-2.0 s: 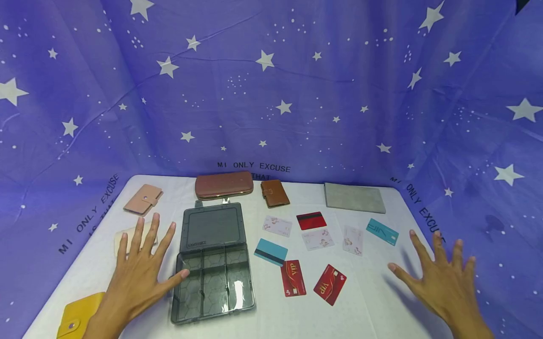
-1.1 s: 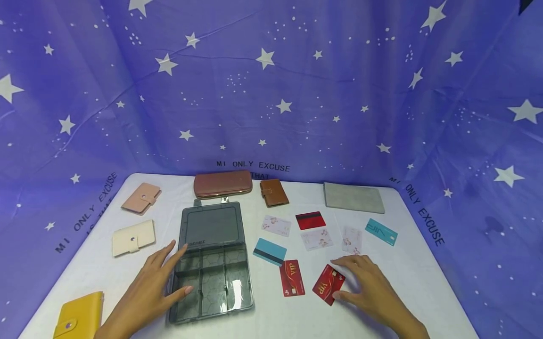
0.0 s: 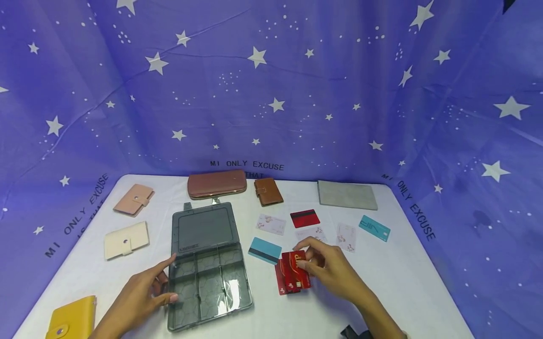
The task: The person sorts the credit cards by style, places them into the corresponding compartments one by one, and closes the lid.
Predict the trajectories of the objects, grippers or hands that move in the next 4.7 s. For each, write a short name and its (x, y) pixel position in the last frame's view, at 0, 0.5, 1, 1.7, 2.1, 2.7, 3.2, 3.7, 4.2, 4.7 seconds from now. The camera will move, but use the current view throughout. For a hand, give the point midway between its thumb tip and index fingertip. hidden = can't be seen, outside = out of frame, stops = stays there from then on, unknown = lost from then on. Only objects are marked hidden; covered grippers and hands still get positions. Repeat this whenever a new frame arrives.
red VIP card: (295, 270) (236, 277) (239, 290) (242, 287) stops
teal card with black stripe: (265, 250) (265, 250) (265, 250) (258, 248) (253, 237) (216, 285) (214, 296) stops
white floral card: (271, 224) (271, 224) (271, 224) (271, 224) (271, 224) (271, 224) (271, 224) (269, 223) (266, 222) (254, 227)
right hand: (308, 259) (249, 266) (246, 267) (268, 247) (266, 227) (227, 274) (224, 283) (257, 229) (276, 223) (266, 215)

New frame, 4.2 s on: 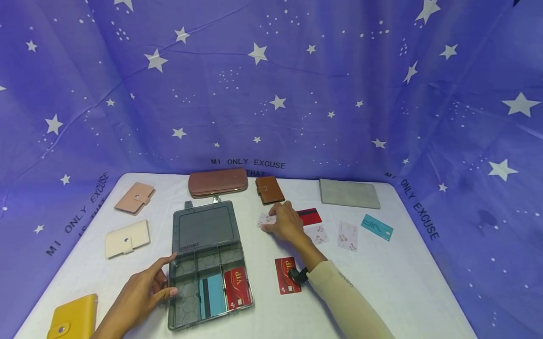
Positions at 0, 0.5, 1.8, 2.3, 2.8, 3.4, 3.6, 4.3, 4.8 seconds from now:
red VIP card: (287, 275) (287, 275) (287, 275) (287, 275) (289, 276) (277, 270) (261, 267) (237, 291) (237, 290)
white floral card: (267, 221) (255, 227) (187, 303) stops
right hand: (278, 222) (267, 214) (200, 284) (234, 276) (291, 266) (284, 258) (271, 255) (246, 279) (272, 239)

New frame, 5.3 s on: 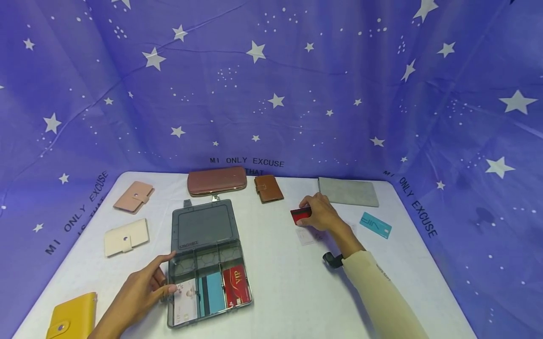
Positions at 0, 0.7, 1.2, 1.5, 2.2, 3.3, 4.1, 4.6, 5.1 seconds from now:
red card with black stripe: (302, 216) (273, 222) (238, 271) (234, 285) stops
white floral card: (305, 236) (305, 236) (305, 236) (305, 236) (305, 236) (254, 249) (187, 299) stops
right hand: (311, 215) (287, 210) (253, 256) (249, 271) (290, 244) (267, 238) (203, 283) (255, 253) (338, 228)

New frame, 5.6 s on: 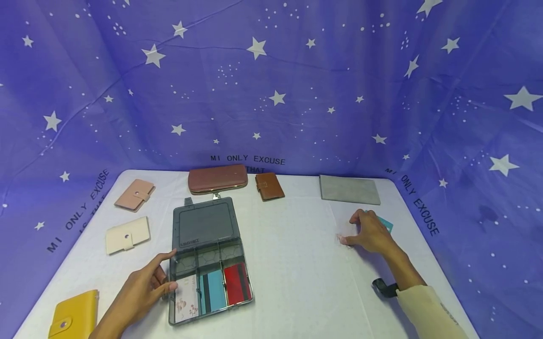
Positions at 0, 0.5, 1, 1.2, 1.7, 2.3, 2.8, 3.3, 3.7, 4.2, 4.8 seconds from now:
teal VIP card: (385, 225) (385, 225) (385, 225) (385, 225) (385, 225) (385, 225) (374, 221) (357, 229) (315, 237) (243, 273) (214, 290)
white floral card: (345, 233) (297, 253) (226, 281) (205, 287) (187, 297) stops
right hand: (357, 230) (312, 239) (242, 263) (219, 270) (222, 265) (326, 225) (384, 219) (373, 223) (329, 227) (259, 259) (242, 239)

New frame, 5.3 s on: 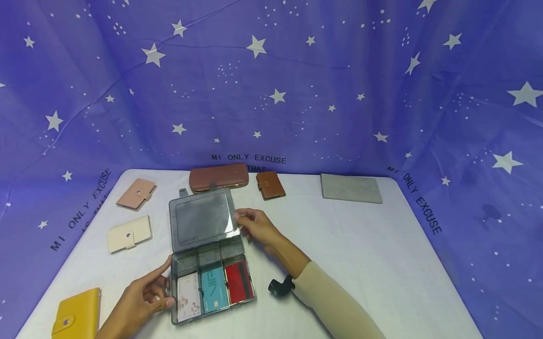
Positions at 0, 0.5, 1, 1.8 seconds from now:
gray plastic compartment box with lid: (210, 256) (213, 271) (218, 266) (227, 255)
left hand: (186, 278) (182, 267) (201, 262) (224, 268)
right hand: (247, 214) (256, 224) (246, 275) (254, 266)

